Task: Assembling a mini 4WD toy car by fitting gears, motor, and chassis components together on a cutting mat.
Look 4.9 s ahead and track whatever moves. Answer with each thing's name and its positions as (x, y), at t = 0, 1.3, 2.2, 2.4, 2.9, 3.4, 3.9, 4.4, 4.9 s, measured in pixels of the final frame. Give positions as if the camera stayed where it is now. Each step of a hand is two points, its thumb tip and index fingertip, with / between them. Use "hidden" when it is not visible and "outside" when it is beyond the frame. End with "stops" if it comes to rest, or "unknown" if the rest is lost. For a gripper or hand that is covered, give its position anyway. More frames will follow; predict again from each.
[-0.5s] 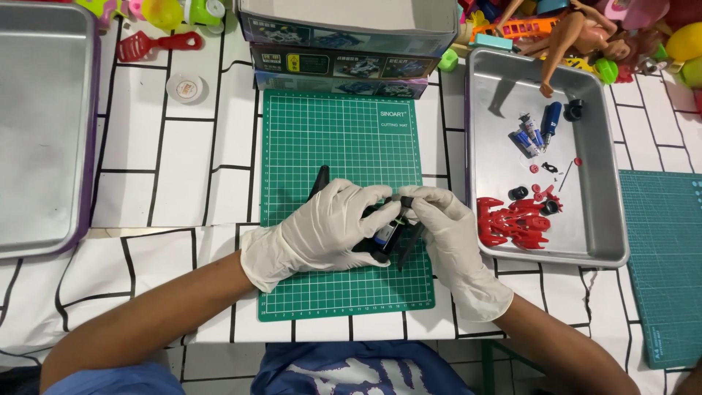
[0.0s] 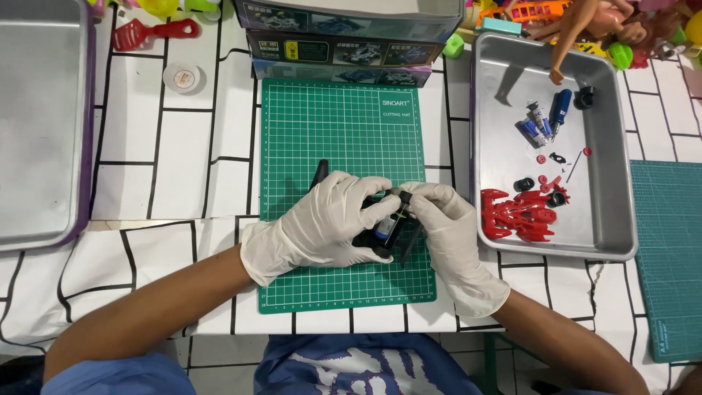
black toy car chassis with motor: (384, 225) (378, 208) (377, 211) (376, 211) (371, 202) (365, 202) (366, 189) stops
left hand: (395, 258)/(405, 195) (374, 262)/(383, 170) (372, 238)/(374, 175) (376, 236)/(371, 174) (372, 227)/(365, 163) (349, 223)/(345, 167) (354, 204)/(340, 166) stops
right hand: (408, 197)/(411, 194) (375, 239)/(401, 166) (374, 229)/(395, 167) (375, 230)/(394, 170) (364, 247)/(394, 161) (549, 201)/(547, 151) (556, 210)/(547, 185) (568, 202)/(554, 180) (581, 184)/(577, 163)

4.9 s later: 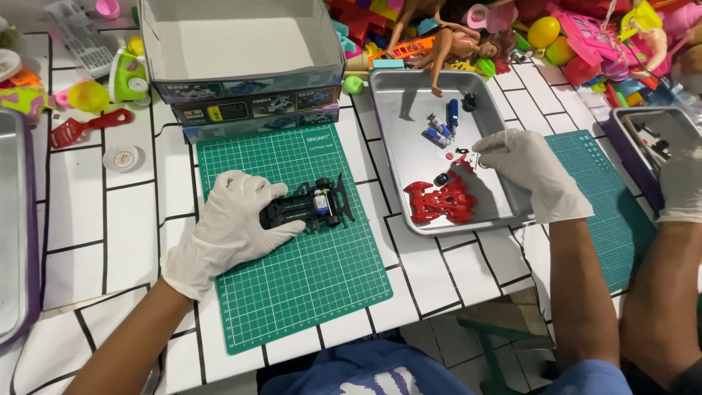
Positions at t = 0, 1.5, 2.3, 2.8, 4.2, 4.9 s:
small black wheel: (475, 177) (475, 177) (475, 177) (475, 177) (475, 177) (494, 113)
left hand: (305, 221)/(280, 197) (304, 221)/(274, 188) (300, 224)/(276, 183) (296, 226)/(277, 188) stops
right hand: (481, 163)/(474, 148) (467, 149)/(473, 141) (475, 140)/(462, 130) (463, 146)/(464, 137) (469, 146)/(475, 144) (489, 123)/(489, 116)

